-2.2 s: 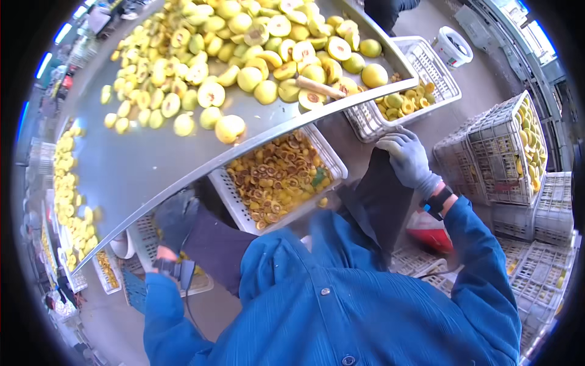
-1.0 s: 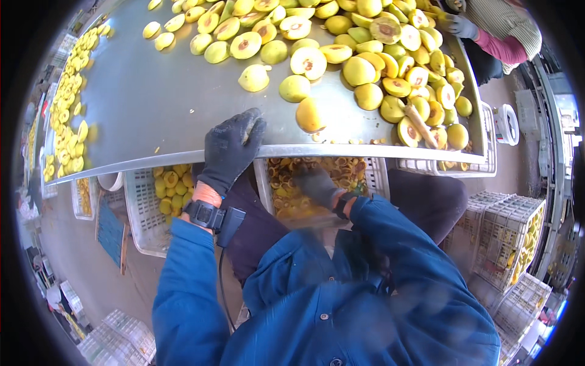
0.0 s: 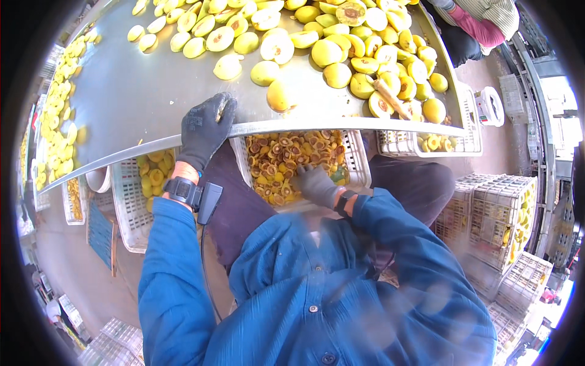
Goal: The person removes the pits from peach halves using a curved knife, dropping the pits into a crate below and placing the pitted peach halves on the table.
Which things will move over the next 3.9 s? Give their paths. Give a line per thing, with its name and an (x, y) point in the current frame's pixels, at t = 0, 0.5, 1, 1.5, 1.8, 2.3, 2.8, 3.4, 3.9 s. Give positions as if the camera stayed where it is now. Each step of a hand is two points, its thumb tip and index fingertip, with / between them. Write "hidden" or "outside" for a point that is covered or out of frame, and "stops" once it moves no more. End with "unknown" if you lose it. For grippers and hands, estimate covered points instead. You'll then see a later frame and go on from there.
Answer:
left hand: (233, 102)/(226, 96) (229, 102)/(222, 95) (225, 103)/(219, 98) (233, 101)/(225, 94) (235, 99)/(227, 94) (231, 99)/(224, 91) (233, 100)/(224, 94) (226, 103)/(219, 98) (244, 94)/(238, 87)
right hand: (301, 181)/(298, 177) (297, 184)/(293, 181) (313, 120)/(310, 122) (276, 176)/(275, 172) (288, 170)/(284, 167) (315, 192)/(312, 184) (312, 192)/(311, 186) (312, 193)/(307, 189) (332, 130)/(330, 128)

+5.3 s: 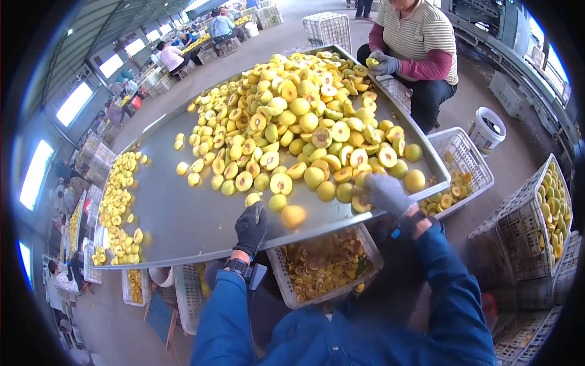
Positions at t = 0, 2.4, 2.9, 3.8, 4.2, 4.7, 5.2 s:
wooden-handled curved knife: hidden (334, 202) (311, 235) (306, 238) (310, 245) (312, 252) (288, 276)
large yellow peach half: (281, 184) (305, 203) (288, 222) (293, 220) (297, 225) (304, 233) (281, 256)
left hand: (265, 210)/(261, 205) (278, 198)/(294, 180) (249, 218)/(277, 199) (261, 208)/(286, 194) (261, 199)/(299, 189) (274, 209)/(303, 196) (237, 231)/(280, 223)
right hand: (363, 192)/(373, 185) (328, 209)/(329, 199) (309, 245)/(314, 225) (303, 258)/(301, 250) (306, 262)/(303, 260) (314, 268)/(313, 257) (288, 289)/(285, 285)

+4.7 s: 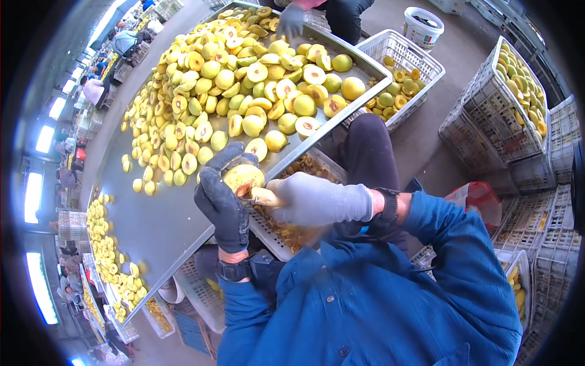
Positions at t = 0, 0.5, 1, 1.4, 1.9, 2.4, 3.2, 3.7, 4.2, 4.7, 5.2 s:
wooden-handled curved knife: (263, 197) (253, 229) (309, 198) (310, 201) (290, 189) (255, 198) (262, 185) (257, 188) (265, 183) (266, 169) (270, 170)
large yellow peach half: (243, 181) (234, 216) (209, 237) hidden hidden hidden hidden hidden hidden hidden hidden
greenish-yellow peach half: hidden hidden (233, 171) (233, 171) (222, 175) (233, 196) (239, 183) (238, 188) (243, 180) (245, 160) (249, 156)
left hand: (194, 170)/(227, 144) (181, 210)/(216, 182) (189, 252)/(195, 229) (224, 192)/(217, 172) (218, 172)/(214, 159) (214, 190)/(230, 173) (213, 164)/(238, 155) (210, 176)/(243, 164) (208, 166)/(247, 159) (226, 136)/(249, 132) (203, 147)/(241, 128)
right hand: (273, 213)/(270, 202) (258, 246)/(257, 243) (315, 201)/(320, 195) (315, 205)/(319, 195) (288, 204)/(290, 190) (261, 210)/(268, 197) (264, 203)/(260, 196) (269, 197)/(270, 188) (273, 192)/(278, 184) (274, 185)/(276, 179) (276, 183)/(273, 176)

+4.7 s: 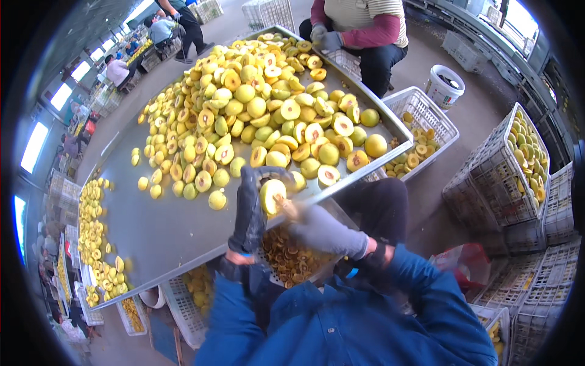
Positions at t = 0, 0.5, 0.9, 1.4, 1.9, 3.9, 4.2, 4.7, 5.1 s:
wooden-handled curved knife: (287, 208) (292, 210) (297, 203) (294, 223) (316, 229) (275, 229) (281, 227) (280, 236) (280, 237)
greenish-yellow peach half: (272, 197) (278, 195) (277, 191) (277, 204) (255, 200) hidden hidden hidden hidden
orange-yellow peach half: hidden hidden hidden hidden hidden (259, 216) (266, 216) (265, 226) (267, 227)
left hand: (259, 170)/(279, 170) (237, 175)/(274, 165) (244, 163)/(292, 163) (246, 173)/(290, 181) (220, 195)/(249, 177) (247, 208)/(254, 194) (257, 213)/(265, 197) (252, 217)/(259, 206) (249, 210)/(261, 209)
right hand: (292, 225)/(293, 219) (295, 224)/(293, 217) (302, 219)/(302, 205) (295, 229)/(298, 223) (318, 231)/(318, 223) (278, 241)/(285, 231) (284, 239)/(290, 232) (290, 245)/(292, 237) (292, 246)/(293, 235)

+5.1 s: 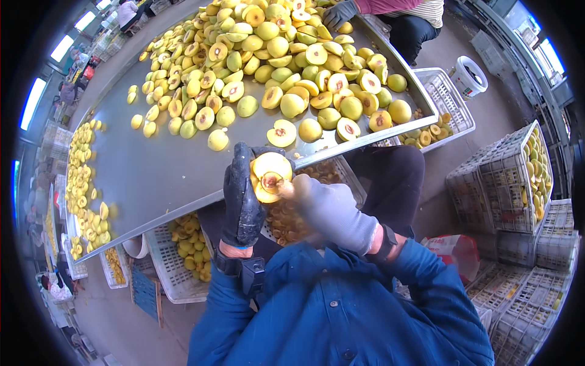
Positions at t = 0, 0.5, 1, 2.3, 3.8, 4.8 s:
wooden-handled curved knife: (285, 189) (289, 183) (286, 175) (281, 151) (279, 171) (293, 179)
orange-yellow peach half: (271, 177) (271, 181) (266, 164) (274, 130) (264, 159) (283, 166)
left hand: (256, 154)/(270, 154) (261, 150)/(268, 155) (262, 147)/(267, 130) (262, 113)/(270, 94) (280, 147)/(271, 137) (295, 154)/(293, 137)
right hand: (298, 202)/(301, 189) (308, 200)/(308, 181) (294, 195)/(298, 180) (284, 174)/(293, 160) (293, 185)/(297, 172) (305, 193)/(306, 175)

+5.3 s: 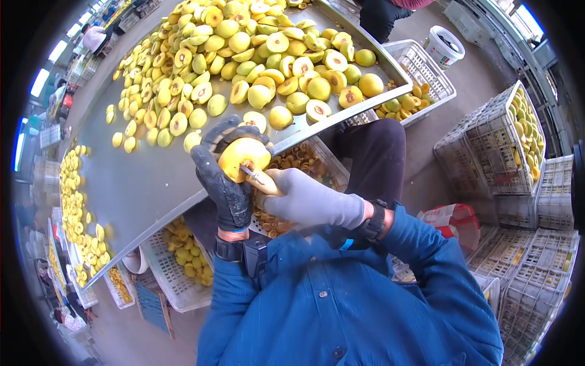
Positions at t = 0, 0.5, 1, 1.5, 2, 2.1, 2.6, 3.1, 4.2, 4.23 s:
wooden-handled curved knife: (261, 181) (265, 188) (278, 194) (271, 179) (284, 184) (286, 185) (296, 190) (296, 138) (242, 181) (242, 180)
orange-yellow peach half: (244, 159) (239, 170) (227, 179) (214, 202) (204, 261) (200, 272) hidden hidden hidden hidden
pale yellow peach half: (254, 122) (254, 122) (254, 122) (254, 122) (254, 122) (254, 122) (254, 122) (255, 136) (221, 165) (222, 163)
left hand: (193, 143)/(238, 124) (195, 155)/(235, 139) (195, 179)/(217, 154) (183, 208)/(203, 181) (191, 270)/(194, 253) (194, 274)/(191, 266) (213, 165)/(200, 152) (256, 135)/(249, 123) (178, 165)/(214, 141) (179, 163)/(215, 139)
right hand: (267, 202)/(269, 194) (271, 202)/(271, 187) (271, 209)/(269, 195) (269, 186)/(259, 189) (272, 182)/(271, 172) (278, 182)/(277, 176) (292, 198)/(294, 197) (287, 152)/(292, 137) (249, 197)/(255, 185) (249, 196)/(255, 183)

